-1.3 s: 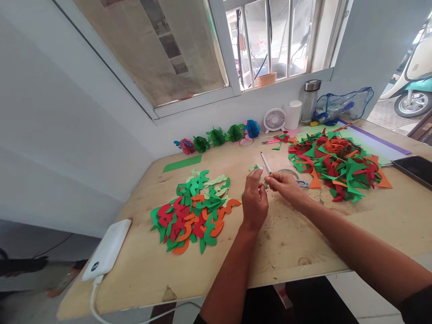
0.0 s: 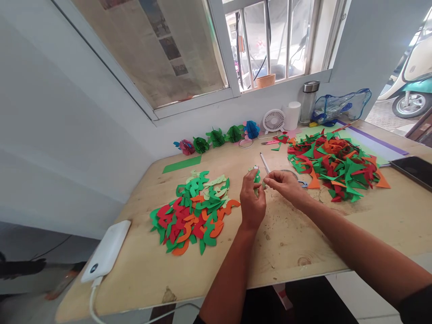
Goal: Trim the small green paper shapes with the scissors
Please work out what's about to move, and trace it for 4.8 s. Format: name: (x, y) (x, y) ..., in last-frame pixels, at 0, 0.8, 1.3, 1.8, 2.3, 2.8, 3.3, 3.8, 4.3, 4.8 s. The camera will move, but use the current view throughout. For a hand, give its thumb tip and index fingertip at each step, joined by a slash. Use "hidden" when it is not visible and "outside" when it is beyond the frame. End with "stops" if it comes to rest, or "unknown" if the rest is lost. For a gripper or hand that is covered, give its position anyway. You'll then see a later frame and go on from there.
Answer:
left hand: (260, 188)/(259, 170) (262, 188)/(256, 170) (259, 184)/(249, 168) (256, 185)/(247, 169) (252, 185)/(243, 170) (260, 184)/(250, 169) (261, 185)/(250, 170) (258, 186)/(249, 171) stops

